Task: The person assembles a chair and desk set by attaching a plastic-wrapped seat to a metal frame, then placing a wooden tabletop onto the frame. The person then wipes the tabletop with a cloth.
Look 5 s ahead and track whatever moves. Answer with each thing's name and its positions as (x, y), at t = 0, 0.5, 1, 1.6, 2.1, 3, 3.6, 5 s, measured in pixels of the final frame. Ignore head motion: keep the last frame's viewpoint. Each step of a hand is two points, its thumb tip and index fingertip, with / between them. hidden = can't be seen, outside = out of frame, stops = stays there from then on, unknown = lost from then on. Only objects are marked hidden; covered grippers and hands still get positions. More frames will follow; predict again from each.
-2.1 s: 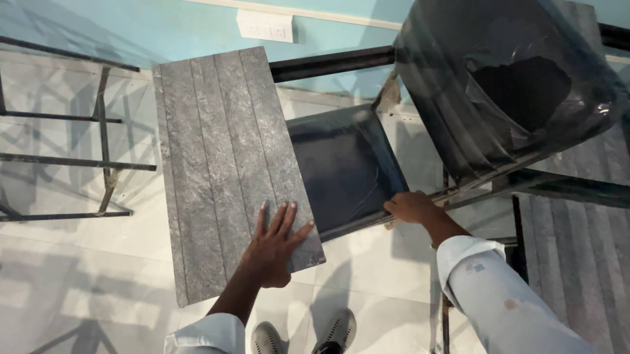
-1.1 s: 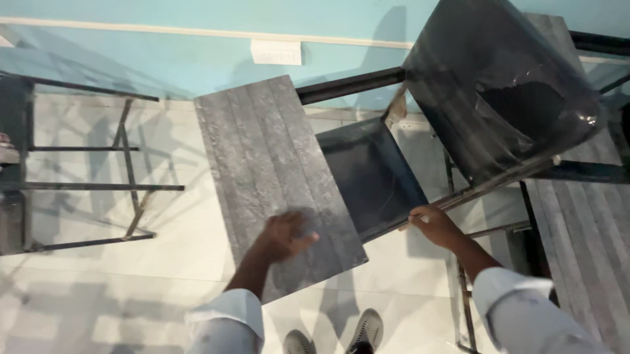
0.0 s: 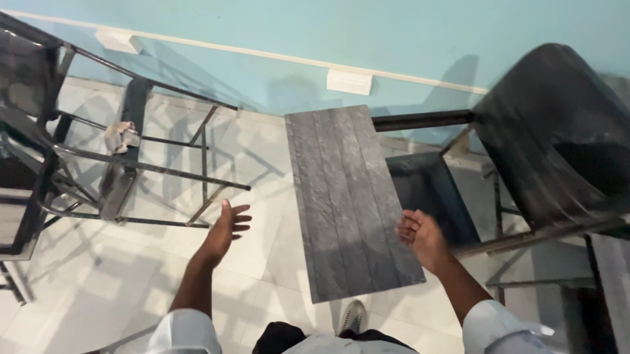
desk chair with torn black backrest and gray tabletop: (423, 197) (423, 197) (423, 197) (423, 197) (430, 113) (419, 84) (429, 73) (444, 75)
left hand: (223, 201)/(248, 206) (220, 208)/(252, 215) (233, 130)/(258, 149) (313, 102)/(315, 122) (356, 94)/(359, 78) (361, 92)/(351, 95) (374, 86)/(369, 83) (382, 85)/(389, 79)
right hand: (420, 212)/(406, 215) (446, 220)/(429, 219) (436, 231)/(432, 233) (452, 237)/(450, 241) (409, 226)/(403, 251) (395, 216)/(392, 244) (402, 202)/(399, 227) (403, 205)/(386, 224)

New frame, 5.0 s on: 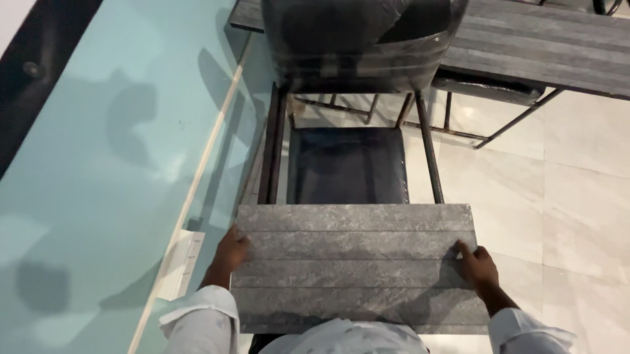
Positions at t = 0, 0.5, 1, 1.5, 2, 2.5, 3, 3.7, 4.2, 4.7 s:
desk chair with torn black backrest and gray tabletop: (348, 172) (349, 170) (350, 172) (354, 171) (349, 171) (348, 165) (345, 170) (338, 165) (336, 182) (341, 183)
left hand: (251, 234)/(235, 221) (253, 232)/(239, 215) (252, 228)/(242, 218) (255, 226)/(243, 221) (250, 230)/(241, 231) (247, 227)/(239, 229) (235, 221)/(221, 217) (243, 230)/(229, 197) (284, 223)/(274, 202) (286, 226)/(276, 205)
right hand: (457, 239)/(466, 258) (454, 234)/(463, 249) (449, 243)/(453, 265) (447, 242)/(459, 268) (442, 244)/(457, 270) (446, 236)/(462, 260) (430, 257)/(445, 275) (393, 237)/(402, 202) (341, 252)/(349, 210) (345, 249)/(346, 215)

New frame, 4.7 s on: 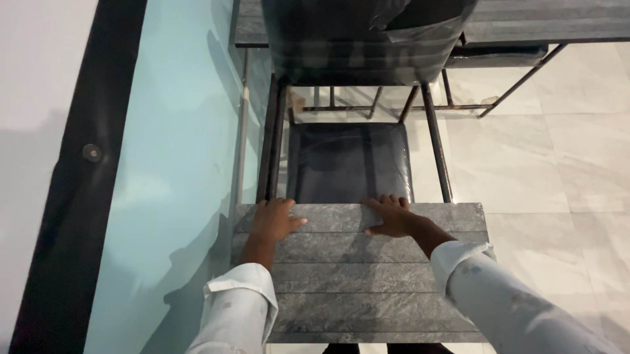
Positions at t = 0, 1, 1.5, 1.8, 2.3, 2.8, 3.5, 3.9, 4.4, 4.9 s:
desk chair with torn black backrest and gray tabletop: (349, 169) (340, 197) stops
desk chair with black backrest and gray tabletop: (252, 22) (252, 22) (252, 22) (252, 22) (252, 22) (252, 22) (252, 22) (252, 22) (252, 22) outside
left hand: (305, 221)/(291, 201) (293, 244)/(282, 223) (336, 226)/(332, 220) (333, 229)/(331, 225) (434, 242)/(422, 235) (418, 270)/(409, 263) (422, 127)/(410, 129) (406, 109)/(398, 116) (399, 88)/(388, 95) (385, 117)/(389, 120)
right hand: (367, 234)/(362, 200) (395, 233)/(399, 212) (487, 260)/(469, 250) (517, 266)/(493, 257) (628, 285)/(592, 273) outside/(629, 276) (599, 129)/(572, 133) (538, 62)/(522, 65) (444, 17)/(428, 20) (391, 41)/(375, 31)

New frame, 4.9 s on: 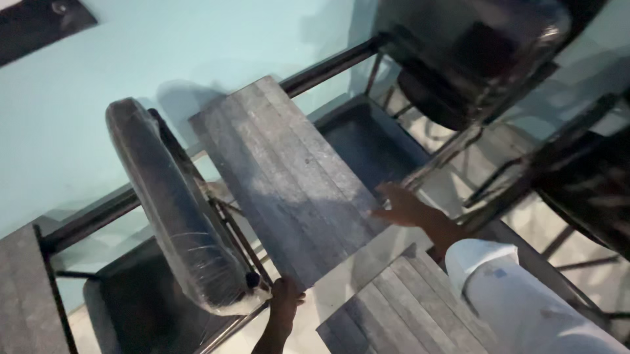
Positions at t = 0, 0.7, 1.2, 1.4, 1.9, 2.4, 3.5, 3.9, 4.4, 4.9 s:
desk chair with black backrest and gray tabletop: (354, 152) (354, 145) (375, 143) stops
left hand: (289, 272)/(295, 278) (290, 277)/(296, 281) (335, 330)/(357, 335) outside (369, 346)/(370, 337) outside outside outside outside outside
right hand: (372, 214)/(379, 186) (366, 208)/(378, 202) (457, 243)/(463, 227) (528, 305)/(530, 293) outside/(546, 322) outside outside outside outside outside

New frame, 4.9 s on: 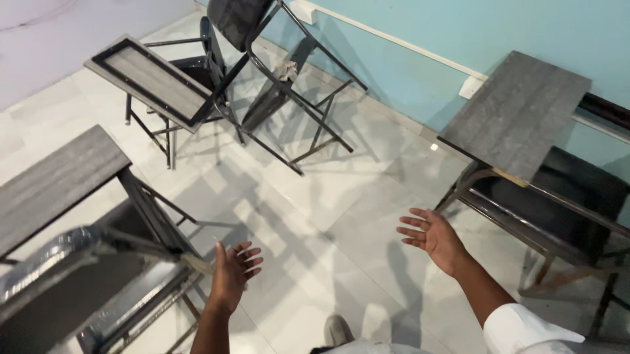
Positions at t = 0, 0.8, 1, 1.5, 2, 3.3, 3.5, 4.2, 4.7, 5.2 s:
crumpled patterned cloth: (286, 72) (286, 72) (286, 72) (286, 72) (286, 100) (404, 115) (448, 122) (448, 174) (444, 184) (466, 170)
left hand: (217, 242)/(251, 246) (245, 118)/(270, 130) (271, 113)/(287, 131) (289, 95)/(287, 99) (287, 108)/(270, 107) (396, 132)/(410, 127) (420, 130)/(422, 133) (410, 153)/(447, 139) (415, 157)/(454, 142) (415, 149)/(455, 138)
right hand: (429, 210)/(410, 212) (378, 112)/(367, 121) (369, 95)/(362, 104) (364, 83)/(363, 97) (384, 81)/(376, 101) (418, 146)/(425, 151) (442, 150)/(454, 155) (413, 186)/(435, 185) (415, 198)/(412, 198) (447, 193)/(467, 190)

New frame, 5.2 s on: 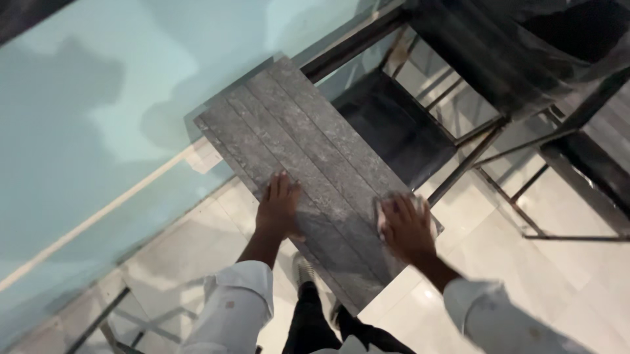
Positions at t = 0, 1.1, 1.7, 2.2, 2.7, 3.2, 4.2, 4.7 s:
crumpled patterned cloth: (402, 216) (329, 103) (251, 102) (313, 126) (276, 169) (331, 140) outside outside
left hand: (301, 240)/(298, 182) (311, 239)/(300, 179) (322, 228)/(308, 170) (320, 223)/(296, 165) (234, 170)/(216, 161) (206, 195)/(173, 190) (469, 211)/(471, 191) (514, 163)/(510, 151)
right hand: (385, 227)/(386, 202) (313, 122)/(310, 105) (239, 126)/(226, 101) (306, 141)/(295, 126) (259, 199)/(247, 197) (319, 151)/(318, 136) outside outside

